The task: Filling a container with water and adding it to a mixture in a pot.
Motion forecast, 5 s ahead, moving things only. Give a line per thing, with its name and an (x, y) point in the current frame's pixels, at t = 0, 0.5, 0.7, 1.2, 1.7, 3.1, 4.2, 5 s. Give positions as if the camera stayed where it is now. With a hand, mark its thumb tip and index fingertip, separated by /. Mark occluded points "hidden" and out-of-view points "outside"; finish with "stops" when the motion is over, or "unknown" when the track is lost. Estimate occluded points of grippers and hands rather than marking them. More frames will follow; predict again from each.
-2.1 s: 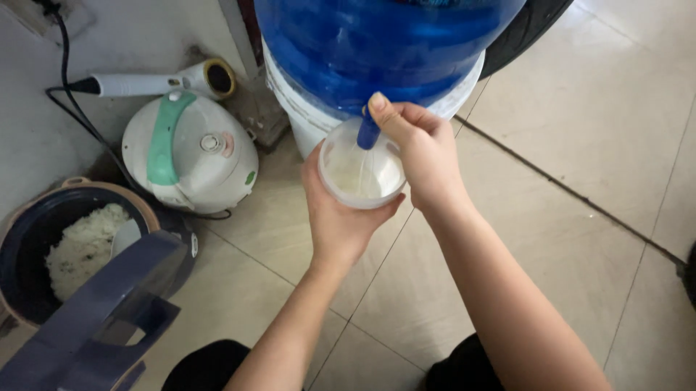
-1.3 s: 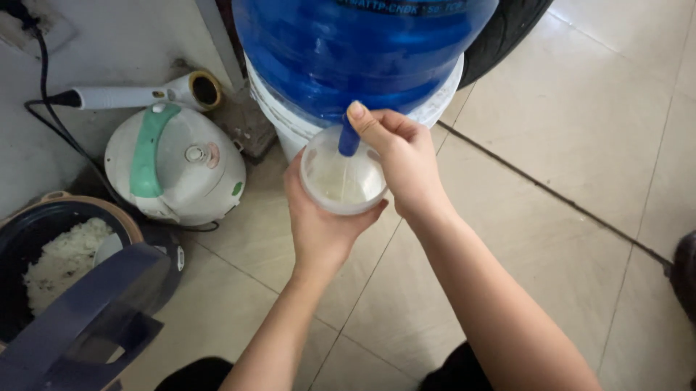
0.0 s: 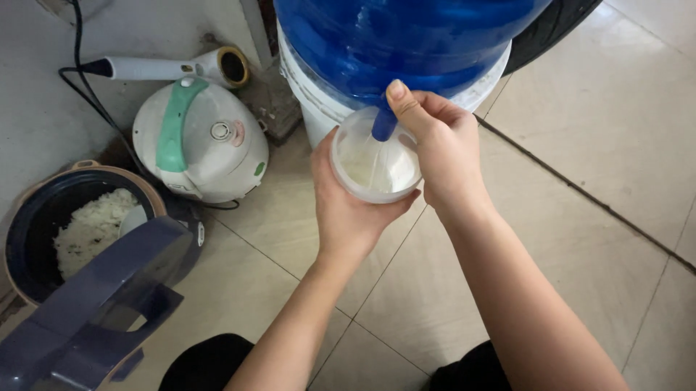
right hand: (399, 89)/(389, 113) (401, 87)/(388, 112) (401, 87)/(388, 109) (401, 91)/(391, 110) (401, 92)/(389, 109) (401, 94)/(388, 108) (399, 99)/(386, 112) (400, 98)/(388, 129)

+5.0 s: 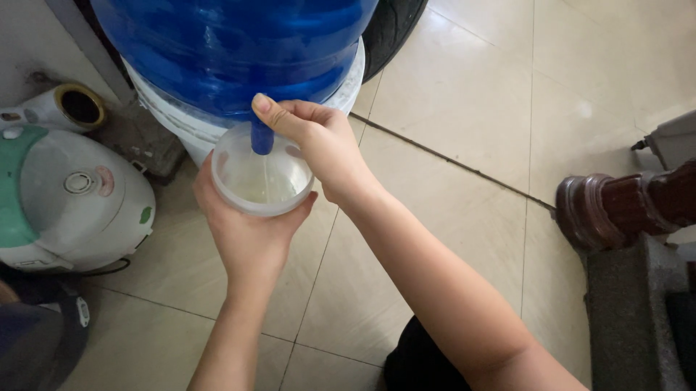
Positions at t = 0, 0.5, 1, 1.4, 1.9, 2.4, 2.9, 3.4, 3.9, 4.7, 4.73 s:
right hand: (264, 104)/(263, 136) (262, 105)/(261, 134) (265, 103)/(264, 136) (264, 104)/(263, 136) (267, 105)/(264, 123) (267, 103)/(264, 121) stops

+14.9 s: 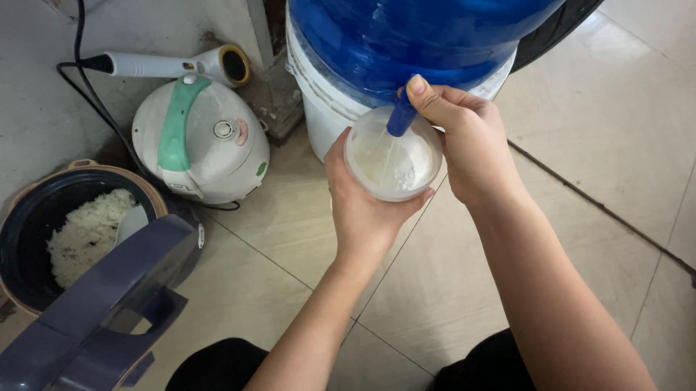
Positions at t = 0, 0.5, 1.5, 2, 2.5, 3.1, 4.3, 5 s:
right hand: (419, 84)/(403, 99) (420, 84)/(402, 99) (419, 84)/(403, 97) (423, 86)/(404, 101) (422, 85)/(404, 102) (421, 86)/(403, 100) (421, 90)/(404, 120) (421, 92)/(402, 118)

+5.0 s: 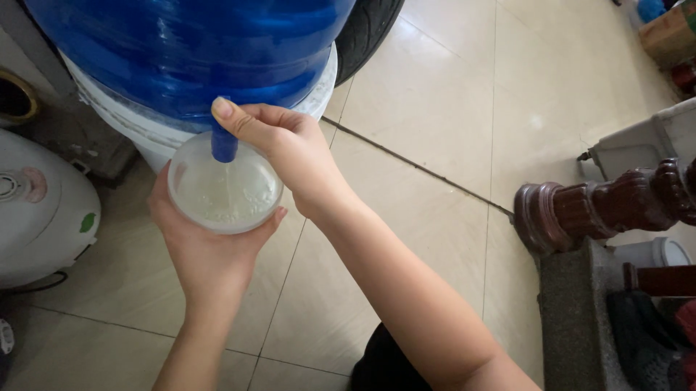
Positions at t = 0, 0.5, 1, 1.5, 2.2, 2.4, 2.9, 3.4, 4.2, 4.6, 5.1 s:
right hand: (226, 109)/(223, 136) (224, 108)/(223, 135) (225, 105)/(221, 135) (225, 110)/(225, 133) (227, 106)/(223, 123) (225, 105)/(222, 122) (225, 107)/(224, 135) (224, 105)/(224, 135) stops

